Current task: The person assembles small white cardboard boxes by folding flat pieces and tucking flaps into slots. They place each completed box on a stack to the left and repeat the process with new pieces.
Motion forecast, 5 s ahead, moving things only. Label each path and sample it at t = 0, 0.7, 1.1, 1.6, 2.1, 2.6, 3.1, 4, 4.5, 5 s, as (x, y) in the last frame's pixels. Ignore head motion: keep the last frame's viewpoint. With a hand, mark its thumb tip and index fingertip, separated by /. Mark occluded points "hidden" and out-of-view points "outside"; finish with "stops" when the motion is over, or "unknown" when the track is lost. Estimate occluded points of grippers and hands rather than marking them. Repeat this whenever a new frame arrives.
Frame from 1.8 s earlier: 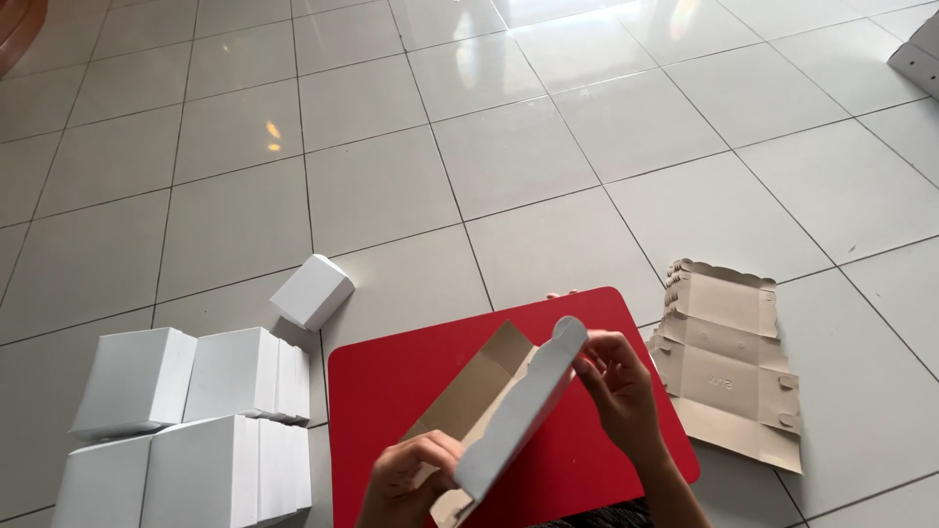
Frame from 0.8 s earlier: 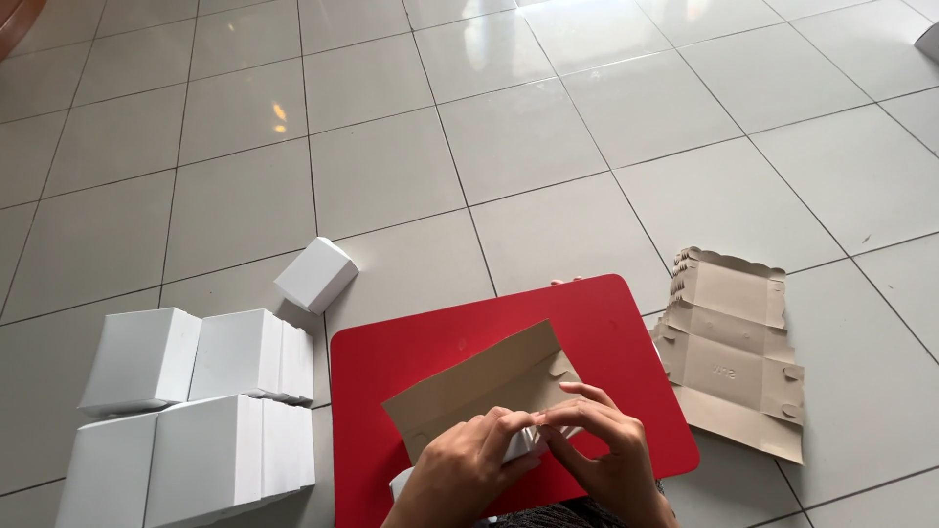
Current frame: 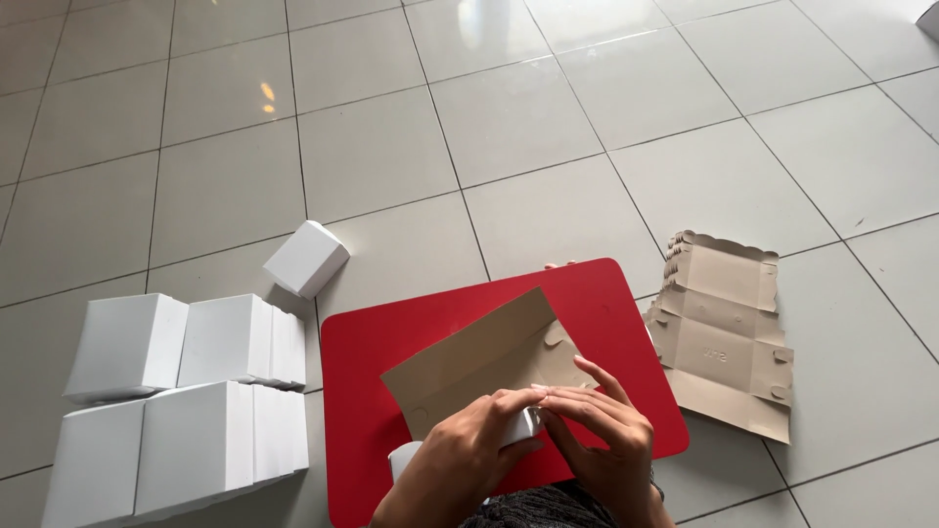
white cardboard box with scalloped lid: (477, 381) (485, 361) (489, 351) (493, 345) (468, 367) (455, 366) (456, 370) (462, 376) (466, 366) (448, 365)
left hand: (536, 441)/(539, 396) (514, 481)/(502, 438) (538, 446)/(523, 393) (515, 408)/(523, 371) (496, 430)/(507, 377) (496, 414)/(492, 409) (496, 416)/(501, 410) (533, 442)/(532, 395) (513, 412)/(514, 407) (504, 408)/(507, 393)
right hand: (539, 408)/(540, 407) (507, 457)/(507, 452) (573, 373)/(570, 360) (614, 312)/(616, 331) (532, 434)/(547, 448) (554, 426)/(566, 397) (524, 424)/(530, 432) (528, 408)/(542, 398) (534, 402)/(539, 403) (521, 412)/(521, 413)

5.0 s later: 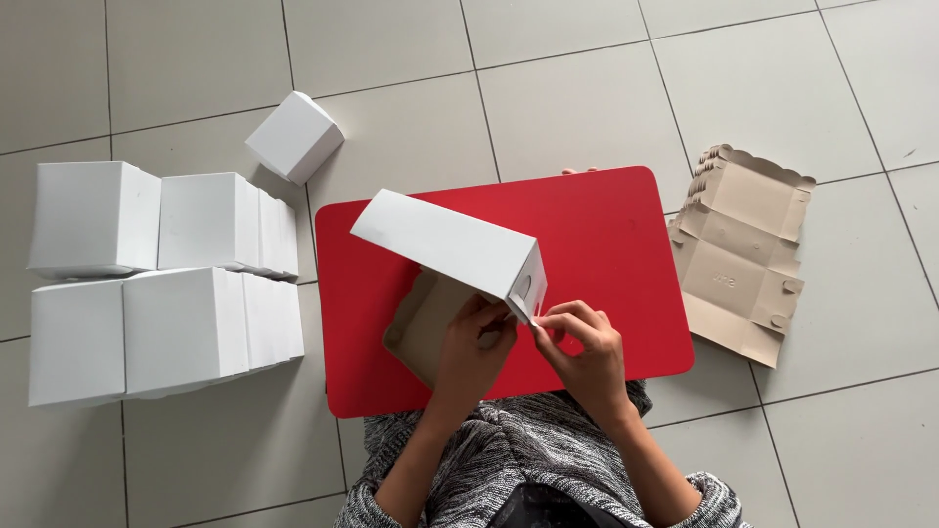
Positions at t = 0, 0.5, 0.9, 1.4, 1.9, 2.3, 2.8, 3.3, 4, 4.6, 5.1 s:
white cardboard box with scalloped lid: (458, 271) (457, 275) (446, 266) (521, 294) (523, 283) (525, 284) (523, 284) (532, 275) (520, 294) stops
left hand: (516, 321)/(519, 305) (522, 337)/(528, 328) (504, 331)/(509, 314) (538, 391)/(563, 314) (574, 357)/(565, 361) (549, 317)/(552, 309) (499, 238)/(519, 250) (509, 267)/(512, 283) (529, 285)/(542, 302) (533, 289)/(542, 306) (524, 295)/(542, 304)
right hand: (534, 326)/(535, 328) (530, 334)/(534, 337) (532, 346)/(544, 322) (609, 385)/(589, 279) (607, 316)/(603, 263) (580, 297)/(597, 244) (584, 291)/(574, 256) (600, 269)/(589, 234) (534, 292)/(544, 283) (541, 293)/(538, 291) (522, 307)/(519, 275)

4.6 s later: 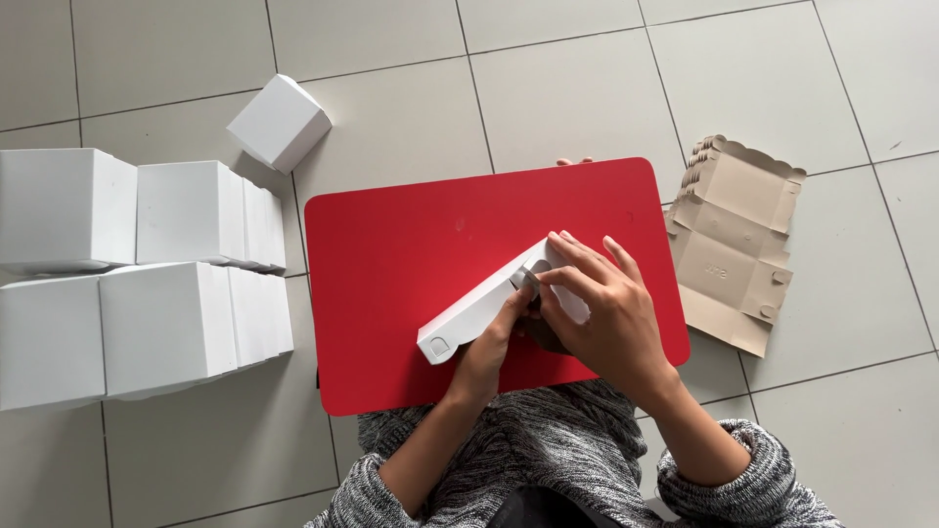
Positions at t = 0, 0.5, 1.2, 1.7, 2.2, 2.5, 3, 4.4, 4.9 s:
white cardboard box with scalloped lid: (521, 293) (521, 293) (527, 286) (525, 292) (518, 290) (520, 286) (512, 282) (481, 344) (490, 320)
left hand: (536, 286)/(545, 302) (527, 292)/(545, 301) (574, 327)/(572, 306) (554, 327)/(558, 320) (557, 310)/(547, 301) (551, 301)/(548, 281) (527, 306)/(531, 287) (445, 322)/(472, 273) (461, 322)/(466, 261)
right hand: (545, 290)/(542, 288) (526, 304)/(523, 272) (542, 302)/(537, 247) (549, 328)/(552, 265) (569, 325)/(576, 309) (573, 311)/(575, 313) (548, 330)/(552, 318) (537, 433)/(517, 315) (520, 379)/(499, 333)

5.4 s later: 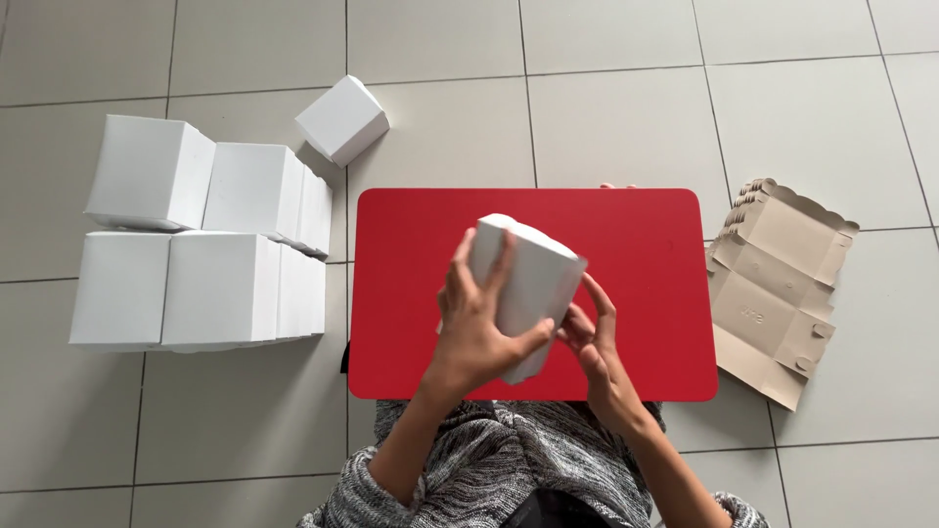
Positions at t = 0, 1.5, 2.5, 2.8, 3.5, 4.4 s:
white cardboard box with scalloped lid: (525, 290) (307, 219) (115, 171) (242, 112) stops
brown and white cardboard box blank: (775, 292) (775, 292) (775, 292) (775, 292) (775, 292) (818, 231)
left hand: (551, 326)/(508, 230) (382, 286)/(327, 253) (304, 234)/(228, 213) (300, 238)/(210, 207) (596, 325)/(612, 309) (766, 328)/(759, 323)
right hand: (588, 347)/(585, 277) (430, 184)/(429, 190) (253, 122)/(249, 124) (300, 149)/(301, 121) (635, 219)/(653, 196) (790, 328)/(792, 308)

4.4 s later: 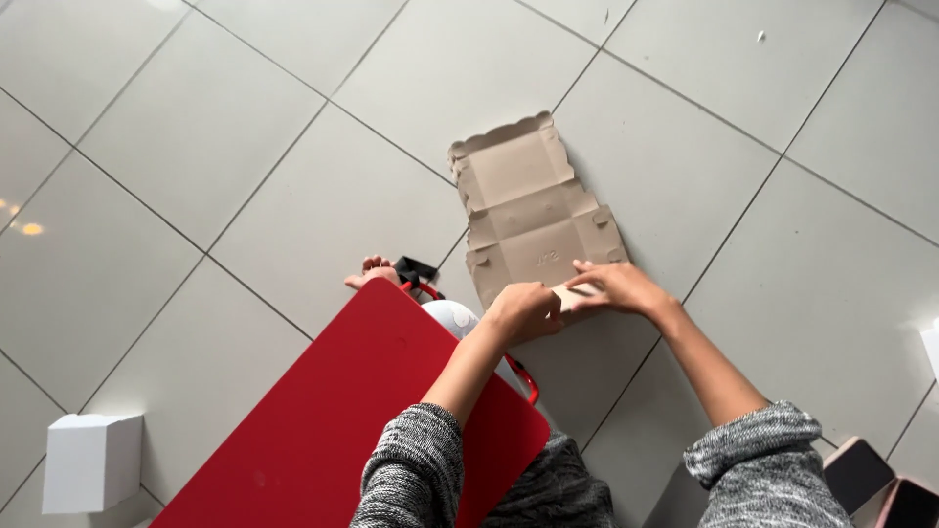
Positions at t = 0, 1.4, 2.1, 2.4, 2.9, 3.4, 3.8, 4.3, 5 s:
brown and white cardboard box blank: (536, 220) (255, 430) (244, 434) (234, 437) (268, 454) (281, 446) (297, 435) (286, 442) (288, 436)
left hand: (556, 324)/(551, 320) (184, 357)/(209, 354) (316, 499)/(279, 461) (286, 519)/(262, 481) outside outside/(244, 507) (300, 452)/(275, 413) (266, 453)/(221, 423) (250, 436)/(202, 412)
right hand: (574, 311)/(568, 287) (344, 498)/(346, 501) (334, 495)/(292, 449) (337, 485)/(290, 456) (393, 504)/(352, 496) (372, 421)/(376, 390) (310, 440)/(283, 409) (324, 377)/(316, 333) (251, 409)/(221, 347)

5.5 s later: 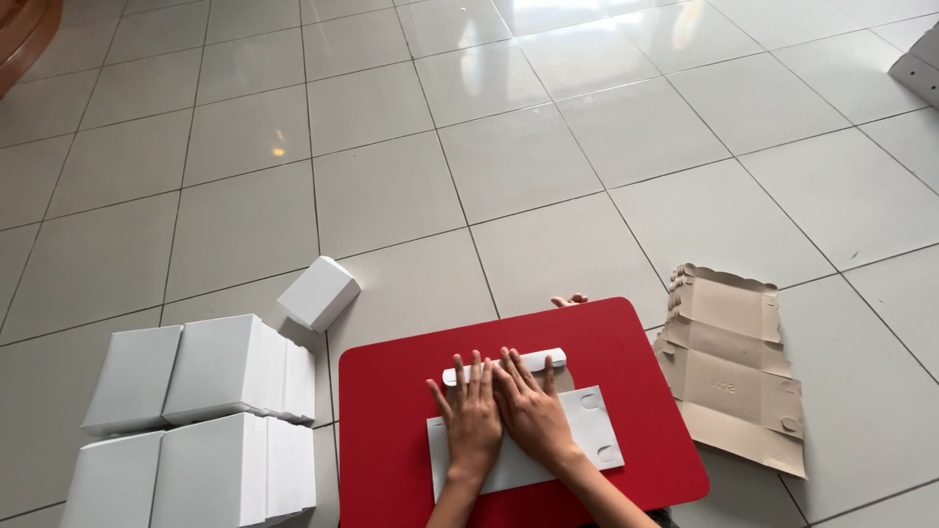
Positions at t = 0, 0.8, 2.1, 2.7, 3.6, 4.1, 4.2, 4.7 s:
brown and white cardboard box blank: (518, 421) (518, 424) (517, 427) (532, 426) (495, 407) (470, 405) stops
left hand: (489, 396)/(488, 358) (482, 399)/(463, 362) (511, 413)/(498, 372) (484, 367)/(490, 362) (549, 426)/(527, 435) (524, 428)/(533, 415) (528, 433)/(535, 416) (533, 439)/(536, 423)
right hand: (498, 394)/(490, 360) (540, 386)/(544, 351) (533, 403)/(526, 367) (565, 388)/(587, 333) (558, 416)/(563, 410) (543, 437)/(549, 440) stops

